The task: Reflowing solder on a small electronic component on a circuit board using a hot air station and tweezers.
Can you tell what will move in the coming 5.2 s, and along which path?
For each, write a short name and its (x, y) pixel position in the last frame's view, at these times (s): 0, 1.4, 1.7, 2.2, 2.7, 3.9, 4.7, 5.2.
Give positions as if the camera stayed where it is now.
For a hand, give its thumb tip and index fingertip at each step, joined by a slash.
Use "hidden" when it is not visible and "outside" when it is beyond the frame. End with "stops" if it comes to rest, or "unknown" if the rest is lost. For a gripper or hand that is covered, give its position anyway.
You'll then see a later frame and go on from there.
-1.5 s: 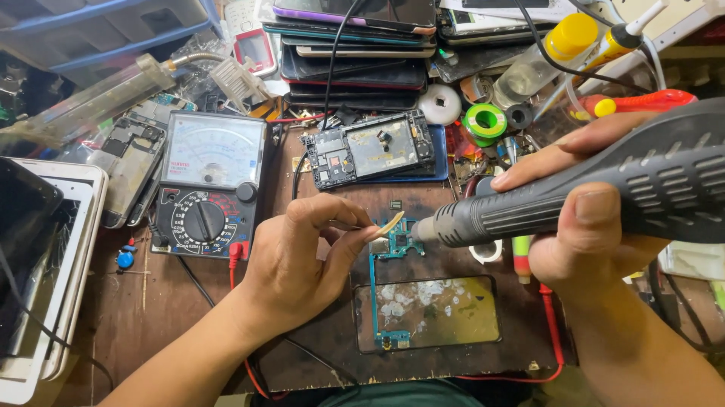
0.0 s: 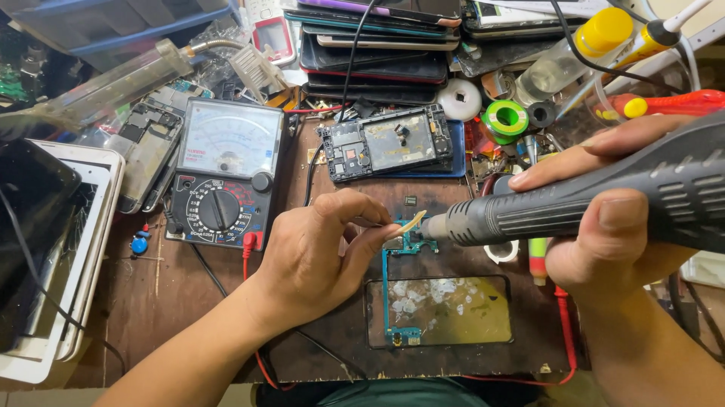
black hot air gun: (606, 190) (610, 192) (609, 192) (610, 195) (612, 194) (619, 191) (624, 195) (617, 187)
right hand: (611, 189)/(534, 188) (612, 192)/(527, 182) (609, 193)/(534, 196) (607, 197)/(541, 216) (608, 195)/(530, 189) (613, 191)/(562, 207) (607, 189)/(596, 143) (612, 194)/(545, 200)

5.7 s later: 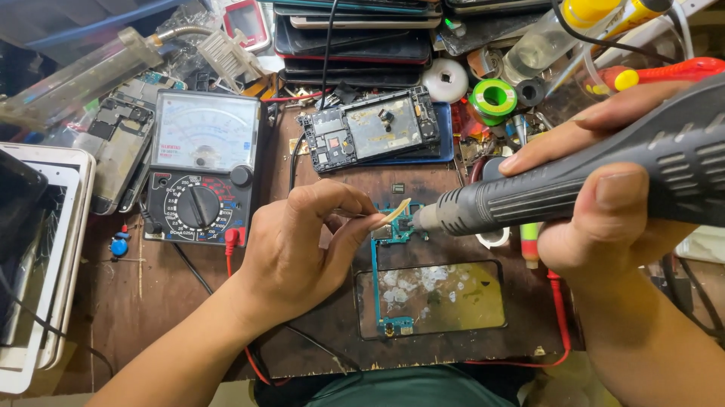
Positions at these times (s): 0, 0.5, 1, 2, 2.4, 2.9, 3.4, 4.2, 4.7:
right hand: (606, 168)/(525, 180) (593, 172)/(513, 169) (605, 170)/(520, 169) (603, 174)/(521, 173) (594, 177)/(518, 179) (594, 173)/(527, 174) (595, 180)/(513, 179) (595, 171)/(523, 176) (593, 177)/(516, 174)

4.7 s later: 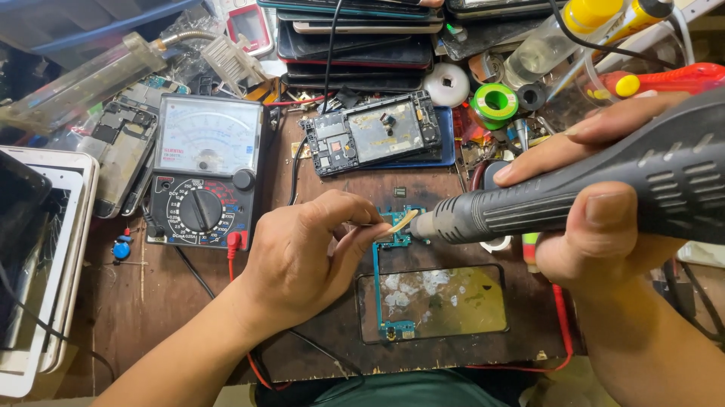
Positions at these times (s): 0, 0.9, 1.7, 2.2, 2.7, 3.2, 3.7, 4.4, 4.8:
black hot air gun: (598, 182) (612, 169) (610, 171) (611, 170) (611, 172) stops
thin wooden flux stick: (402, 223) (382, 227) (359, 223) (364, 217) (366, 211) (366, 208) (353, 197) (344, 203) (349, 205)
left hand: (381, 229)/(360, 212) (357, 222)/(350, 227) (341, 206)/(344, 219) (349, 206)/(340, 222) (347, 197)/(333, 218) (349, 206)/(347, 212) (337, 181)/(333, 198) (320, 196)/(342, 201) (323, 198)/(345, 200)
right hand: (595, 182)/(518, 178) (598, 175)/(557, 170) (591, 184)/(542, 171) (594, 178)/(578, 130) (604, 173)/(555, 168) (592, 177)/(552, 173) (609, 172)/(568, 162) (596, 175)/(563, 167) (597, 174)/(559, 169)

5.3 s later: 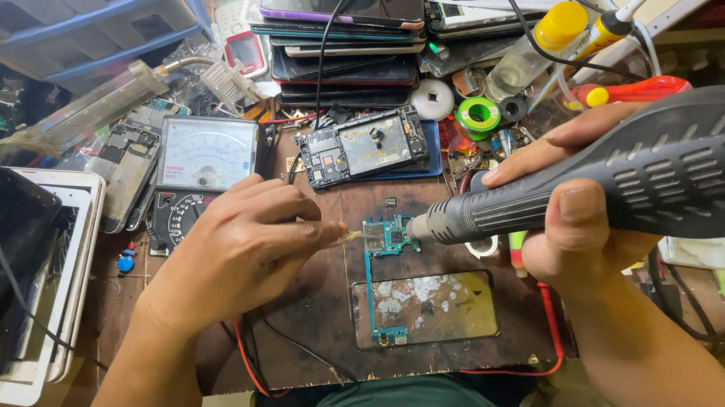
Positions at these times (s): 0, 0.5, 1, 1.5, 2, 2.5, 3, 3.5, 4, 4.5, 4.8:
black hot air gun: (581, 179) (570, 186) stops
thin wooden flux stick: (349, 236) (355, 241) (355, 238) (355, 239) (355, 239) (352, 244) (343, 250) stops
right hand: (564, 179)/(557, 135) (547, 194)/(511, 185) (550, 183)/(545, 149) (553, 187)/(531, 170) (555, 196)/(501, 192) (554, 195)/(499, 186) (552, 195)/(508, 197) (554, 195)/(507, 193) (557, 192)/(503, 197) (557, 194)/(500, 195) (555, 195)/(515, 192)

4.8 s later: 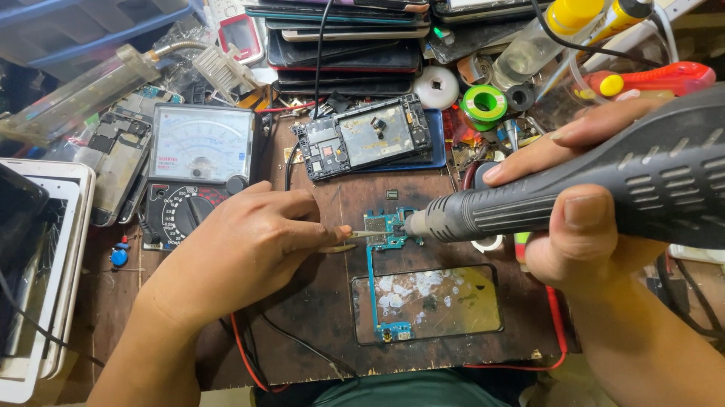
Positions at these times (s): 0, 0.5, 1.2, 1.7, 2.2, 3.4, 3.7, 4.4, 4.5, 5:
thin wooden flux stick: (339, 248) (334, 251) (332, 253) (350, 237) (357, 231) stops
left hand: (318, 237)/(349, 237) (318, 240)/(347, 238) (316, 241)/(346, 234) (318, 237)/(349, 229) (334, 228)/(351, 226) (332, 232)/(353, 230) (334, 230)/(352, 227) (346, 231)/(344, 231) (347, 232)/(341, 234) (340, 231)/(349, 228)
right hand: (572, 190)/(525, 185) (576, 193)/(511, 189) (578, 194)/(509, 184) (577, 192)/(515, 172) (576, 193)/(507, 181) (563, 195)/(496, 181) (565, 196)/(497, 182) (576, 188)/(506, 175) stops

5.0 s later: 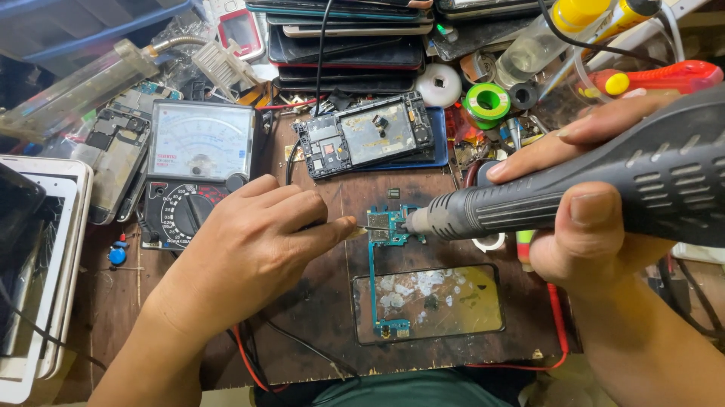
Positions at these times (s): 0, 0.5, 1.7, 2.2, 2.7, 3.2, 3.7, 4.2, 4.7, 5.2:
thin wooden flux stick: (357, 234) (365, 221) (363, 226) (361, 218) (343, 223) (358, 228) (358, 228) (360, 227) (359, 227) (349, 233)
metal tweezers: (366, 227) (368, 215) (368, 225) (365, 225) (366, 219) (368, 213) (364, 216) (365, 217) (363, 216) (315, 221)
left hand: (341, 231)/(350, 228) (350, 210)/(346, 218) (355, 216)/(332, 234) (340, 213)/(339, 221) (319, 216)/(352, 208) (326, 221)/(354, 217) (334, 221)/(341, 221) (335, 218)/(339, 222) (331, 222)/(338, 225) (325, 241)/(348, 222)
right hand: (583, 188)/(508, 177) (587, 186)/(517, 186) (589, 180)/(534, 189) (593, 180)/(513, 172) (591, 179)/(519, 186) (592, 182)/(511, 172) stops

